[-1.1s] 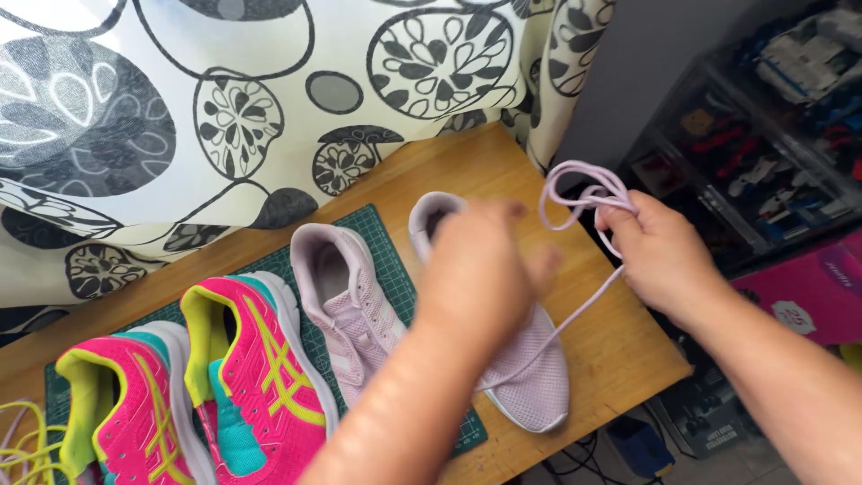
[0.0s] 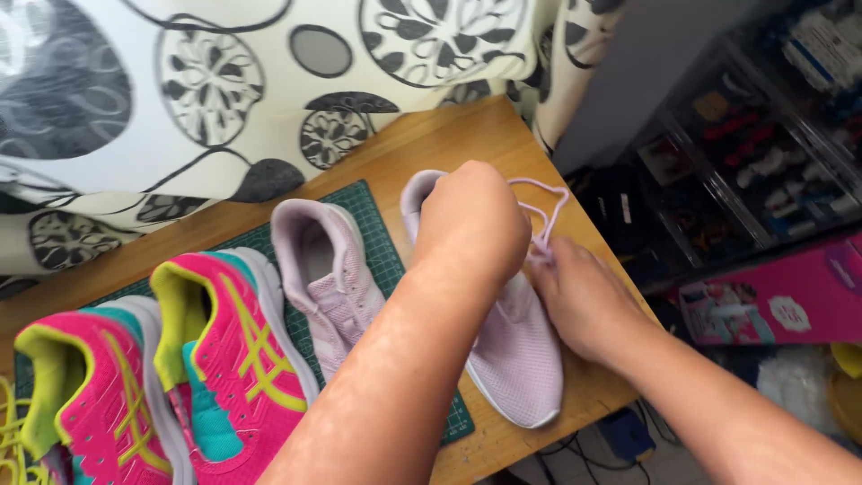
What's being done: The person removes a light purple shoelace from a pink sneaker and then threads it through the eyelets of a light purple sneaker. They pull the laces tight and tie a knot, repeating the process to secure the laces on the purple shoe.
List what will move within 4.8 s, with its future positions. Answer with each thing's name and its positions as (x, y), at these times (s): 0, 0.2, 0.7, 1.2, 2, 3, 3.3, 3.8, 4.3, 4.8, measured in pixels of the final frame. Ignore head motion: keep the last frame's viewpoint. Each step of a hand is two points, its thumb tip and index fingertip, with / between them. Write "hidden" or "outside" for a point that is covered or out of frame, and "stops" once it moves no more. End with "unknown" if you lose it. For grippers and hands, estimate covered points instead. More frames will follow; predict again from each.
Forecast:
light purple shoelace: (541, 229) (528, 234) (541, 260) stops
light purple shoelace: outside outside outside outside outside outside outside (175, 419) (411, 290) (400, 269)
light purple sneaker: (509, 330) (509, 330) (509, 330) (509, 330) (509, 330) (509, 330) (509, 330) (509, 330) (479, 223) (520, 251)
left hand: (505, 210)/(497, 208) (430, 215)/(429, 207) (381, 256)/(374, 238) (335, 297)/(338, 274) (21, 470)/(10, 446) outside outside (220, 383)/(267, 349) (407, 234)/(392, 211) (373, 289)/(353, 258)
right hand: (534, 259)/(546, 251) (542, 283)/(556, 237) (581, 283)/(578, 257) (589, 253)/(591, 236) outside outside outside (325, 294)/(308, 310) (428, 264)/(430, 239) (430, 292)/(446, 277)

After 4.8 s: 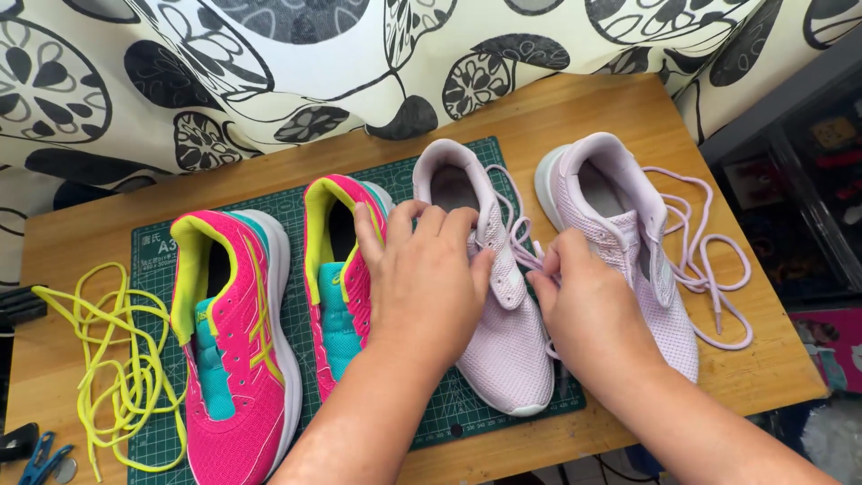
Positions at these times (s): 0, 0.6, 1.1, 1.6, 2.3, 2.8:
light purple shoelace: (524, 242) (513, 286) (513, 286) hidden hidden hidden
neon yellow shoelace: (121, 364) (121, 364) (121, 364) (75, 351) (3, 350) outside
light purple sneaker: (630, 249) (603, 204) (603, 204) hidden hidden hidden
left hand: (489, 259)/(471, 222) (426, 272)/(409, 217) (136, 311)/(125, 285) (31, 362)/(61, 310) (30, 354)/(81, 340) outside
right hand: (535, 274)/(556, 261) (547, 251)/(527, 231) (221, 317)/(226, 302) (46, 378)/(59, 302) outside (43, 426)/(70, 416)

